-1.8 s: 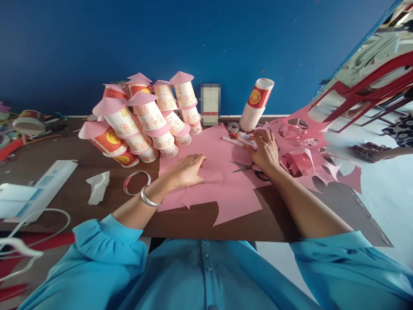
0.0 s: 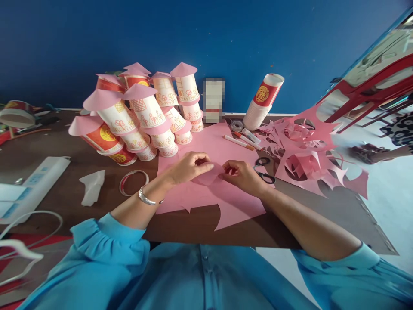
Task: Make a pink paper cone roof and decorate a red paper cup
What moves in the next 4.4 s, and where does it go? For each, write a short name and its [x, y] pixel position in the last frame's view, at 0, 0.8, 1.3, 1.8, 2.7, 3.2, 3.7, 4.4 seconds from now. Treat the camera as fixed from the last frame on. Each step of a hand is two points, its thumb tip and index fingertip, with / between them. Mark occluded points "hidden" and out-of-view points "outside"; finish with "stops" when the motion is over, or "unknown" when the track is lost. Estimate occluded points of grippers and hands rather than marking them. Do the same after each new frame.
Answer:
pink paper cone roof: [210, 173] [214, 166] [219, 168] [219, 168] [216, 172] stops
left hand: [214, 165]/[204, 170] [213, 159]/[206, 166] [218, 165]/[214, 172] [223, 164]/[217, 173] [222, 167]/[214, 172] [219, 163]/[210, 172] [226, 169]/[211, 175] [220, 161]/[208, 170]
right hand: [217, 175]/[223, 175] [220, 166]/[224, 171] [218, 168]/[225, 170] [220, 168]/[227, 164] [215, 173]/[221, 163] [217, 172]/[220, 161] [211, 179]/[215, 157] [213, 176]/[214, 156]

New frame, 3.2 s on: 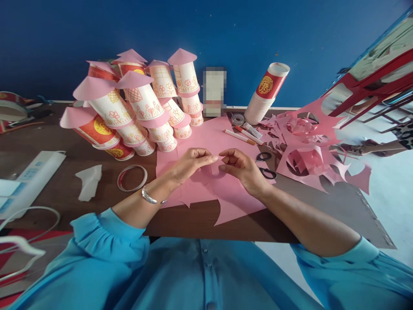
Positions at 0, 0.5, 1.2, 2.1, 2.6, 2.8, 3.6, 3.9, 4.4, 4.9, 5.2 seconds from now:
left hand: [219, 157]/[210, 166] [226, 164]/[211, 170] [220, 156]/[208, 165] [219, 154]/[203, 167] [217, 153]/[208, 166] [218, 152]/[210, 165] [217, 159]/[213, 160] [216, 156]/[212, 161] [213, 149]/[207, 161] [216, 154]/[206, 162] [212, 152]/[203, 159]
right hand: [217, 167]/[220, 156] [211, 174]/[215, 152] [213, 171]/[215, 150] [216, 171]/[215, 151] [218, 170]/[216, 152] [218, 170]/[216, 151] [221, 165]/[219, 150] [219, 166]/[218, 154] [223, 159]/[224, 166] stops

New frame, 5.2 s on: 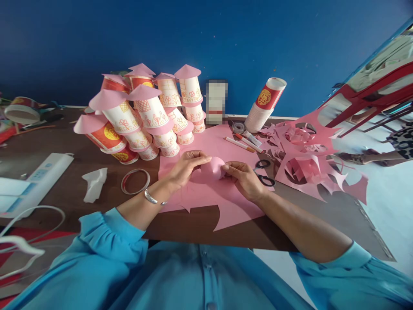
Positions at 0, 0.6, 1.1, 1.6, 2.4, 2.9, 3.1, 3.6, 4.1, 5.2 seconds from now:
pink paper cone roof: [214, 169] [219, 159] [217, 159] [210, 157] [210, 150] [206, 147] [207, 151] [210, 157] [209, 148] [204, 158]
left hand: [213, 158]/[204, 165] [209, 158]/[204, 162] [206, 157]/[201, 162] [205, 156]/[199, 162] [203, 152]/[198, 162] [204, 153]/[197, 162] [208, 160]/[203, 165] [211, 162]/[211, 166] [203, 152]/[203, 157] [207, 159]/[210, 163]
right hand: [222, 167]/[221, 173] [229, 159]/[229, 166] [225, 162]/[226, 168] [223, 161]/[223, 168] [224, 153]/[226, 163] [220, 156]/[221, 166] [219, 157]/[221, 166] [218, 160]/[219, 168] [219, 159]/[218, 165] [217, 161]/[218, 168]

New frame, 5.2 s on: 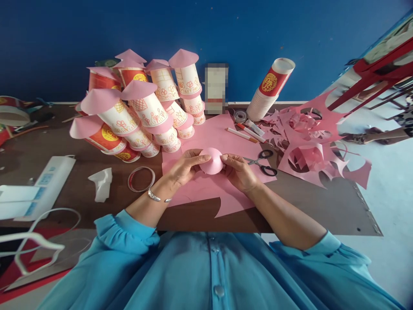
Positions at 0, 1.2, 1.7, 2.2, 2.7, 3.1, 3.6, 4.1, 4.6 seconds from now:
pink paper cone roof: [210, 161] [212, 157] [182, 168] [156, 166] stops
left hand: [211, 156]/[214, 159] [205, 147]/[200, 156] [176, 167]/[172, 167] [159, 171]/[154, 169] [142, 178]/[140, 171] [194, 199]/[199, 191] [186, 196]/[189, 179] [184, 196]/[187, 178] [181, 191]/[187, 180]
right hand: [221, 157]/[222, 163] [224, 156]/[226, 163] [213, 165]/[215, 170] [210, 172]/[212, 177] [212, 173]/[210, 178] [213, 170]/[210, 174] [226, 191]/[219, 180] [229, 188]/[224, 172] [230, 182]/[226, 176]

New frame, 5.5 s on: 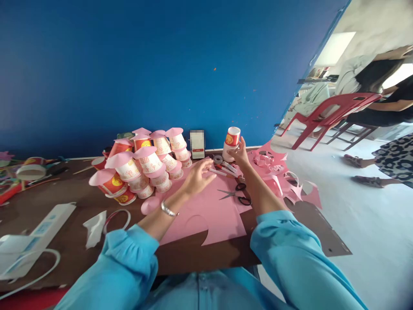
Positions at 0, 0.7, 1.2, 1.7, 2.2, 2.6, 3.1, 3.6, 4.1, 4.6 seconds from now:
red paper cup with gold emblem: [232, 137] [233, 136] [218, 135] [186, 183] [183, 191] [188, 192] stops
white marker with orange end: [217, 172] [217, 172] [217, 172] [217, 172] [217, 172] [217, 172] [215, 169] [196, 187] [193, 187] [222, 204]
small orange-tipped marker cap: hidden hidden hidden hidden hidden hidden [209, 165] [188, 185] [182, 187] hidden
left hand: [214, 175]/[212, 162] [239, 139]/[232, 132] [215, 133]/[213, 130] [179, 171]/[191, 172] [182, 178]/[192, 180] [197, 192]/[187, 178] [200, 199]/[193, 180] [188, 186]/[189, 183] [182, 184]/[181, 189] [202, 216]/[200, 203]

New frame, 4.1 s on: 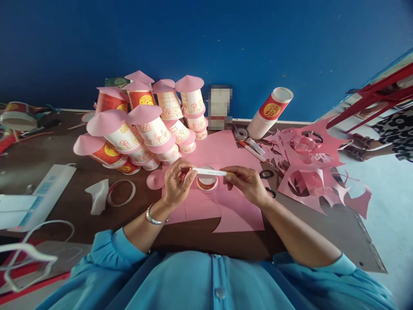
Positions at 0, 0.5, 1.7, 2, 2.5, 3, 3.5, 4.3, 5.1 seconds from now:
red paper cup with gold emblem: [206, 181] [206, 181] [206, 181] [206, 181] [206, 181] [208, 169] [214, 179] [209, 171] [208, 171]
white marker with orange end: [210, 172] [256, 210] [289, 215] [234, 235] [252, 164] [262, 168] [236, 178] [240, 179] [240, 182]
small orange-tipped marker cap: [196, 171] hidden [198, 206] hidden hidden hidden hidden hidden hidden
left hand: [197, 168]/[194, 172] [222, 216]/[220, 198] [197, 206]/[198, 212] [218, 230]/[217, 234] [205, 186]/[196, 162] [203, 167]/[206, 164] [214, 175]/[216, 167] [212, 179]/[209, 167] [205, 172]/[210, 165]
right hand: [224, 176]/[218, 175] [220, 207]/[214, 206] [243, 210]/[243, 203] [216, 233]/[205, 233] [251, 158]/[243, 158] [248, 161]/[246, 159] [216, 207]/[230, 160] [218, 190]/[230, 165] [225, 187]/[225, 170]

